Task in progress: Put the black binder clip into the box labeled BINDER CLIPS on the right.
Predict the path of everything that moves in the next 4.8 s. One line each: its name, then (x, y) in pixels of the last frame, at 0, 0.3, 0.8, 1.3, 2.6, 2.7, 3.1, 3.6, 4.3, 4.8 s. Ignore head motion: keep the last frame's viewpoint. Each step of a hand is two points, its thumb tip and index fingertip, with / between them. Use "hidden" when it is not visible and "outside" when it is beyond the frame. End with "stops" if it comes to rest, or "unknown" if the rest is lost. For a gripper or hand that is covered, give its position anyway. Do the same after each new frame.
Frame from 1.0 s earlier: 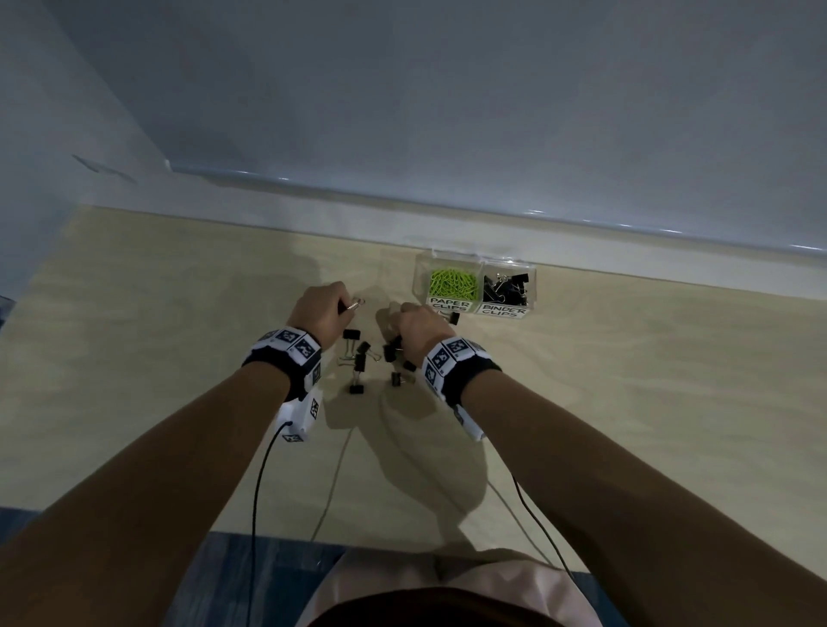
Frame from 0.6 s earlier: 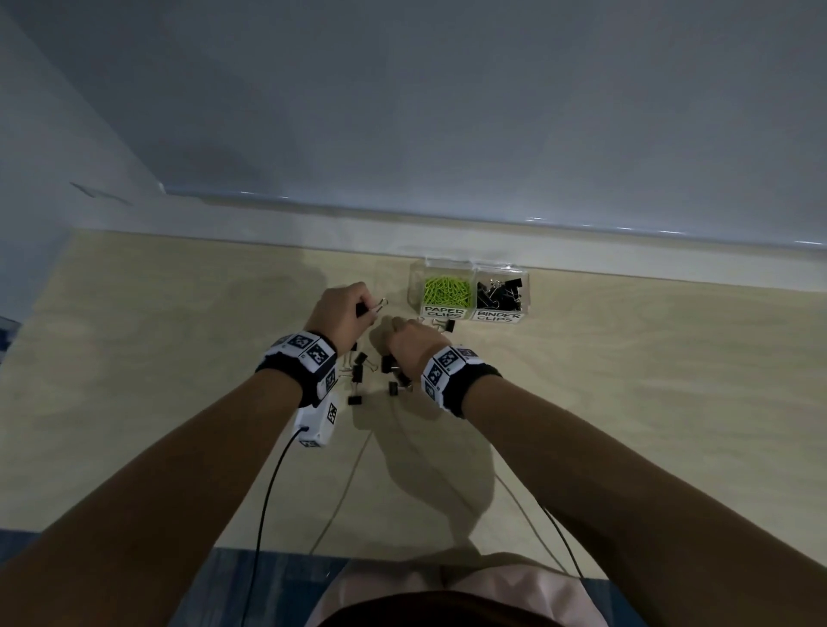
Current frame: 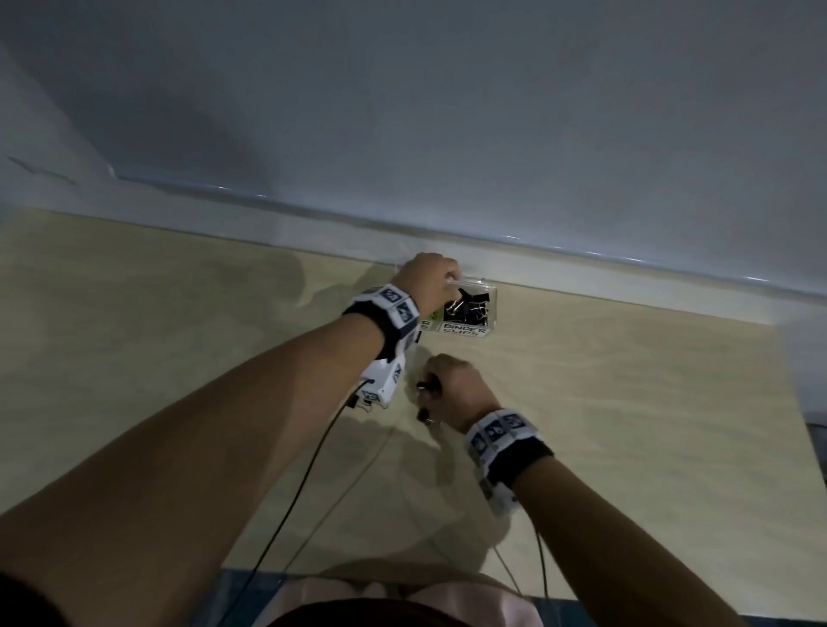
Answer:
black binder clip: (430, 384) (494, 303) hidden hidden hidden hidden hidden hidden hidden hidden
black binder clip: hidden (426, 389) (426, 389) (426, 389) (426, 389) (426, 389) (443, 398) hidden hidden hidden
black binder clip: hidden (440, 400) hidden hidden (441, 405) (439, 406) (452, 415) hidden hidden hidden
black binder clip: hidden (423, 412) (423, 412) (423, 412) (423, 412) (423, 412) (423, 412) (426, 408) (448, 401) (486, 301)
left hand: (462, 290)/(458, 280) (319, 319)/(313, 310) (311, 357)/(312, 345) (320, 391)/(323, 378) (373, 351)/(371, 350) (332, 393)/(332, 383) (312, 426)/(320, 414) (353, 399)/(360, 387) (354, 403)/(351, 399) (471, 294)/(463, 280)
right hand: (420, 388)/(428, 388) (486, 312)/(486, 303) (412, 360)/(383, 345) (352, 374)/(358, 352) (446, 411)/(426, 396) (443, 416)/(428, 405) (448, 419)/(444, 409) (426, 410)/(424, 391) (447, 401)/(441, 397) (486, 307)/(487, 292)

